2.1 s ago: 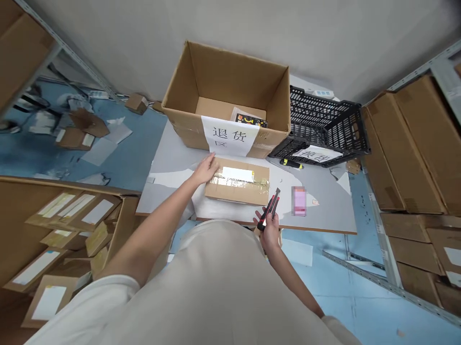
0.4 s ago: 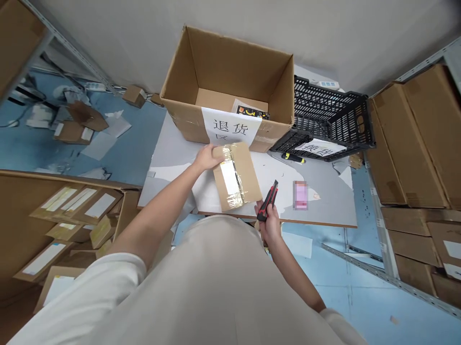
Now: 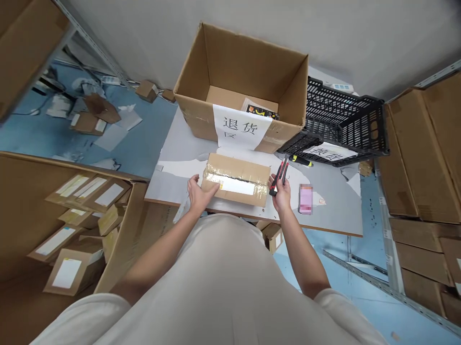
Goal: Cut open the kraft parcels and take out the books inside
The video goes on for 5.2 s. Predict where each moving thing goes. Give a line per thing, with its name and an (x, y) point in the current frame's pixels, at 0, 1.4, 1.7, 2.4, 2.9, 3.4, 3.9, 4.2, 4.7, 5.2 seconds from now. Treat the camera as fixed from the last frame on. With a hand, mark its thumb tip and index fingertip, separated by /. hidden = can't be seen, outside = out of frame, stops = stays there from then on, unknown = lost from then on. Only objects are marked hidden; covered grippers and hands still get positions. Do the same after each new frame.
taped kraft parcel with white labels: (236, 180) (236, 182) (236, 183) (238, 180) (238, 181) (237, 179) (242, 178) (242, 169) (241, 172) (242, 190)
red and black utility knife: (279, 177) (279, 212) (277, 219) (288, 195) (276, 194) (276, 197) (276, 197) (276, 197) (276, 197) (276, 193)
left hand: (217, 186)/(201, 176) (234, 201)/(233, 169) (233, 202)/(231, 170) (238, 199)/(232, 173) (229, 201)/(234, 190) (221, 198)/(210, 176) (220, 164)/(215, 164) (221, 159)/(221, 159) (214, 191)/(214, 182) (214, 181)/(211, 186)
right hand: (279, 180)/(279, 178) (279, 219)/(278, 203) (275, 227)/(275, 212) (288, 203)/(291, 195) (277, 188)/(285, 179) (260, 190)/(266, 169) unknown

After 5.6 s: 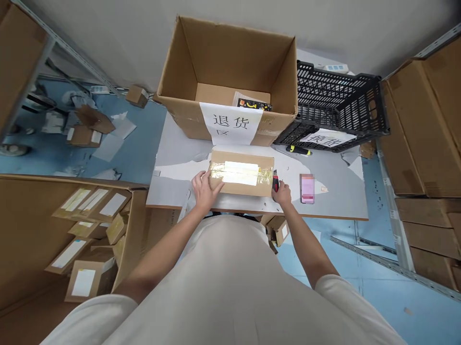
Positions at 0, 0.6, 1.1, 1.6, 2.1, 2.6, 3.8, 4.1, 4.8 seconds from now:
red and black utility knife: (275, 183) (232, 171) (230, 169) (282, 177) (296, 180) (287, 185) (278, 187) (268, 166) (268, 198)
left hand: (222, 183)/(212, 172) (230, 194)/(228, 181) (230, 194)/(227, 182) (229, 193)/(228, 182) (233, 196)/(228, 179) (241, 195)/(238, 164) (213, 155)/(215, 154) (219, 193)/(215, 195) (227, 148)/(225, 141)
right hand: (272, 187)/(278, 182) (248, 177)/(238, 166) (241, 173)/(229, 166) (302, 182)/(281, 176) (301, 190)/(300, 175) (289, 192)/(288, 182) (276, 191)/(274, 187) (268, 170)/(267, 166) (269, 201)/(267, 200)

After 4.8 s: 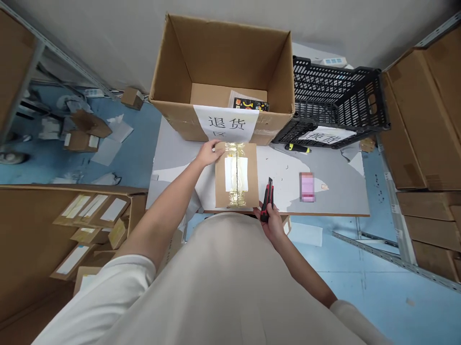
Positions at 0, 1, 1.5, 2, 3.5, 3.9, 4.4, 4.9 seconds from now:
red and black utility knife: (267, 200) (274, 187) (279, 192) (281, 211) (272, 193) stops
left hand: (224, 150)/(222, 143) (230, 198)/(223, 165) (231, 197)/(222, 164) (231, 196)/(221, 163) (227, 191)/(219, 185) (219, 200)/(202, 160) stops
right hand: (268, 203)/(267, 202) (277, 192)/(278, 179) (282, 199)/(279, 185) (286, 216)/(282, 203) (244, 182)/(246, 181) (250, 189)/(252, 166) (229, 179)/(232, 154) (226, 182)/(231, 158)

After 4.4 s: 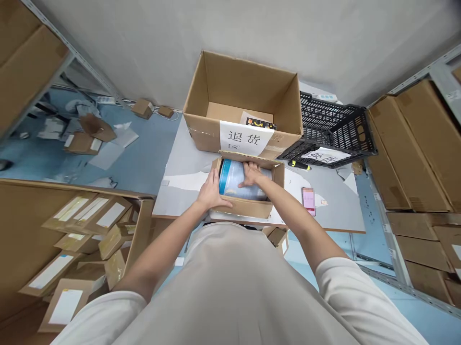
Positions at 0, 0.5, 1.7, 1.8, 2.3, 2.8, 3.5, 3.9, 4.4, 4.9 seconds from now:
taped kraft parcel with white labels: (246, 187) (244, 184) (242, 190) (242, 193) (237, 188) (227, 176) stops
blue book with banana cover: (241, 180) (237, 180) (242, 179) (246, 175) (281, 143) (206, 150) (291, 93) (270, 127) (277, 150) (261, 185)
white foam wrapping sheet: (246, 181) (243, 182) (234, 177) (239, 175) (264, 170) (227, 200) (188, 185) (188, 180) (187, 170) (187, 170)
left hand: (232, 208)/(216, 169) (231, 208)/(216, 170) (223, 203)/(207, 174) (223, 202)/(207, 174) unknown
right hand: (240, 188)/(243, 166) (237, 191)/(241, 169) (254, 176)/(251, 180) (264, 171)/(261, 177) (331, 131)/(319, 113) (266, 132)/(266, 100) (329, 109)/(331, 98) (308, 129)/(312, 124) (310, 115)/(308, 107) (299, 148)/(290, 144)

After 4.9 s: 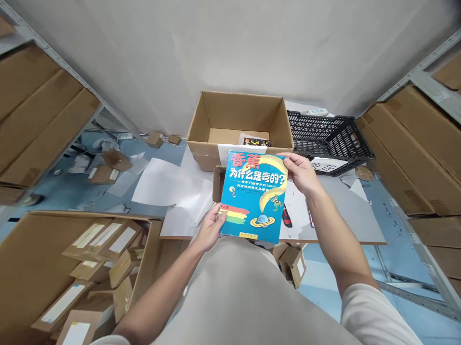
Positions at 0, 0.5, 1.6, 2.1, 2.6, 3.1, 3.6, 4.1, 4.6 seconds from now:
taped kraft parcel with white labels: (218, 184) (218, 184) (218, 184) (218, 184) (218, 184) (218, 184) (218, 184) (244, 184) (242, 199)
blue book with banana cover: (254, 196) (247, 190) (277, 195) (249, 167) (251, 180) (256, 122) (255, 143) stops
white foam wrapping sheet: (169, 186) (169, 186) (169, 186) (169, 186) (169, 186) (169, 186) (169, 186) (169, 186) (196, 185)
left hand: (228, 213)/(232, 205) (234, 208)/(247, 207) (244, 210)/(248, 207) (214, 202)/(228, 194) (220, 201)/(225, 201) (196, 196)/(199, 195) (211, 208)/(208, 200) (224, 210)/(222, 205) (211, 206)/(201, 199)

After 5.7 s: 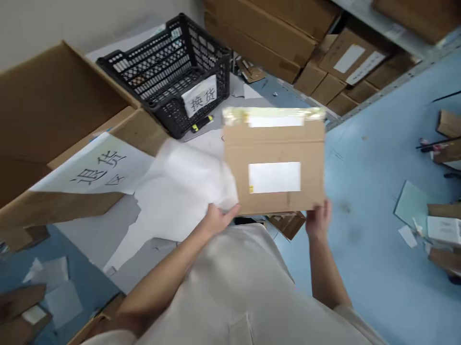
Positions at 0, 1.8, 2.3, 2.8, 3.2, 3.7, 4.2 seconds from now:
narrow taped kraft parcel with white labels: outside outside outside (128, 339) outside (84, 315) (132, 235)

